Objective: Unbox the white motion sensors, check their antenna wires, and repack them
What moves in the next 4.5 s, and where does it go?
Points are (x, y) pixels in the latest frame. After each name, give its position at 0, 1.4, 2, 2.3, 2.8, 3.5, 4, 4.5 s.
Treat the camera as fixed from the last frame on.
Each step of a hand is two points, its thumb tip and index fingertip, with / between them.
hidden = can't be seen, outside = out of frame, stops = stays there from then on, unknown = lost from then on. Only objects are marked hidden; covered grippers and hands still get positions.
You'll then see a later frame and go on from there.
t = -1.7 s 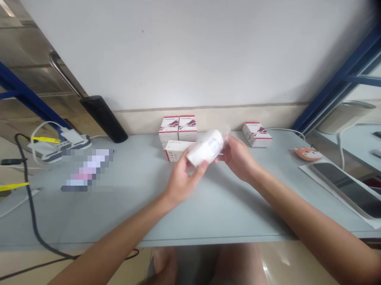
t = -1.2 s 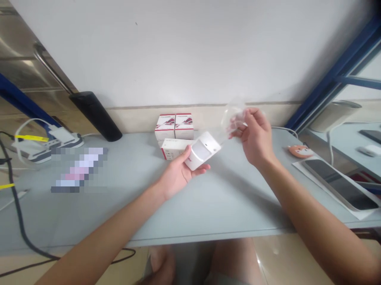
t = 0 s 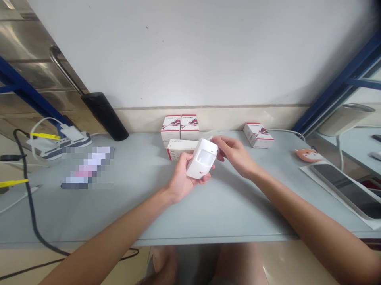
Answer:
white motion sensor: (202, 159) (205, 166) (204, 167) (202, 165) (200, 163) (201, 164) (202, 162) (198, 159)
clear plastic bag: (210, 135) (210, 135) (210, 135) (210, 135) (210, 135) (210, 135) (210, 135) (222, 134)
left hand: (195, 153)/(210, 156) (202, 159)/(212, 170) (200, 159)/(212, 167) (199, 157)/(210, 164) (195, 155)/(207, 160) (195, 159)/(208, 161) (196, 158)/(207, 158) (193, 154)/(205, 154)
right hand: (214, 137)/(210, 147) (261, 112)/(254, 121) (249, 121)/(250, 128) (234, 130)/(236, 136) (215, 149)/(216, 153) (216, 149)/(215, 154) (224, 135)/(220, 137) (231, 135)/(230, 137)

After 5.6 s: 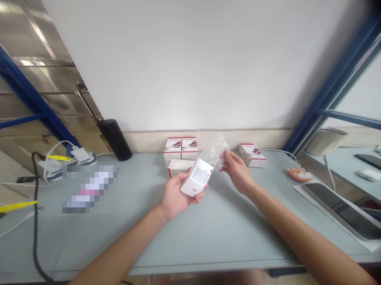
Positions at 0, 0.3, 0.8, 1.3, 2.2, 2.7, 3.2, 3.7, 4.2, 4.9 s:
clear plastic bag: (218, 151) (222, 156) (220, 157) (218, 155) (219, 155) (219, 156) (216, 160) (219, 157) (214, 158) (209, 153)
right hand: (224, 149)/(221, 158) (228, 146)/(228, 158) (221, 152)/(223, 158) (215, 156)/(215, 160) (217, 154)/(216, 161) (217, 154)/(217, 163) (215, 157)/(209, 168) (213, 157)/(207, 161) (213, 157)/(212, 166) (205, 172)/(200, 169)

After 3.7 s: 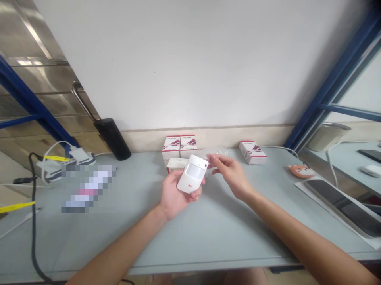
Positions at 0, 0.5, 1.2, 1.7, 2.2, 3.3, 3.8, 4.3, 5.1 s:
white motion sensor: (193, 175) (194, 176) (193, 174) (205, 174) (207, 175) (207, 178) (196, 168) (192, 167) (206, 177)
clear plastic bag: (217, 155) (213, 156) (205, 151) (205, 159) (207, 167) (207, 176) (197, 168) (196, 167) (208, 174)
left hand: (187, 170)/(202, 173) (188, 170)/(204, 172) (186, 165)/(199, 169) (200, 175)/(202, 169) (206, 185)/(205, 171) (214, 195)/(208, 172) (200, 171)/(197, 163) (195, 169)/(186, 155) (204, 179)/(199, 163)
right hand: (211, 155)/(206, 159) (212, 155)/(211, 164) (204, 170)/(198, 168) (207, 176)/(203, 169) (213, 188)/(206, 178) (210, 197)/(202, 183) (210, 179)/(207, 176) (210, 167)/(209, 165) (220, 160)/(223, 164)

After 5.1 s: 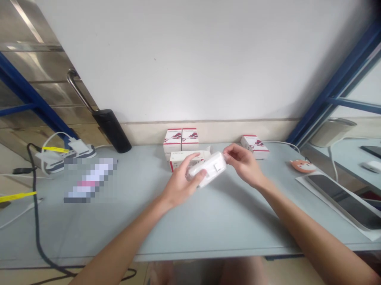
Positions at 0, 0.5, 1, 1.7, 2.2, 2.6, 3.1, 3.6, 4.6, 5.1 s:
white motion sensor: (208, 169) (206, 162) (201, 170) (220, 152) (219, 145) (218, 143) (218, 143) (198, 163) hidden hidden
clear plastic bag: (210, 167) (208, 161) (204, 169) (220, 151) (219, 142) (218, 141) (219, 140) hidden hidden hidden
red and white sensor box: (185, 159) (185, 159) (185, 159) (192, 161) (198, 165) (199, 165) (205, 167) (199, 168) (204, 173) (204, 174)
left hand: (206, 172)/(201, 156) (206, 173)/(208, 155) (190, 156)/(200, 173) (187, 164)/(187, 152) (194, 162)/(192, 154) (195, 162)/(194, 155) (200, 169)/(193, 156) (201, 169)/(188, 154) (202, 169)/(198, 160) (202, 171)/(204, 161)
right hand: (223, 153)/(225, 157) (219, 156)/(220, 160) (217, 170)/(221, 164) (218, 163)/(226, 143) (217, 161)/(229, 137) (222, 153)/(227, 140) (225, 151)/(233, 147) (212, 168)/(212, 152) (214, 163)/(216, 137) (213, 168)/(211, 168)

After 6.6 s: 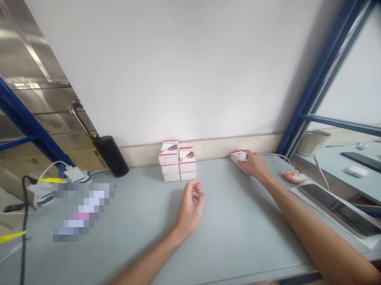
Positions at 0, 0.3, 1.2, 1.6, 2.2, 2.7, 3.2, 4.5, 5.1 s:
red and white sensor box: (242, 159) (199, 184) (213, 186) (207, 182) (211, 188) (200, 184) (201, 180) (197, 179) (197, 182)
left hand: (200, 192)/(199, 185) (201, 186)/(192, 173) (183, 170)/(156, 153) (187, 171)/(166, 156) (216, 200)/(215, 183) (203, 191)/(202, 180) (200, 191)/(206, 180) (198, 187)/(200, 170) (196, 188)/(200, 171)
right hand: (238, 160)/(243, 153) (208, 181)/(201, 172) (215, 168)/(209, 166) (216, 166)/(211, 161) (219, 163)/(214, 158) (222, 184)/(206, 175) (215, 179)/(209, 181) (222, 171)/(215, 173) (214, 180)/(212, 180)

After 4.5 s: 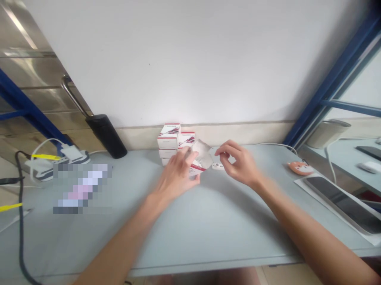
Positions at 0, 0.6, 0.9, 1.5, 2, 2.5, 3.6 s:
red and white sensor box: (194, 164) (194, 166) (195, 167) (196, 172) (188, 166) (177, 173) (175, 171)
white motion sensor: hidden hidden hidden hidden (208, 154) (207, 161) (209, 171)
clear plastic bag: hidden hidden hidden hidden (212, 151) (209, 159) (236, 144)
small white mounting piece: hidden (210, 166) (234, 158) stops
left hand: (195, 172)/(198, 155) (194, 173)/(199, 155) (194, 175)/(197, 153) (192, 179)/(205, 156) (186, 177)/(196, 150) (182, 181)/(195, 167) (207, 171)/(211, 165)
right hand: (223, 157)/(214, 158) (213, 166)/(210, 166) (232, 160)/(231, 159) (208, 171)/(204, 173) (223, 149)/(222, 152) (209, 156)/(217, 152) (240, 137)/(243, 140)

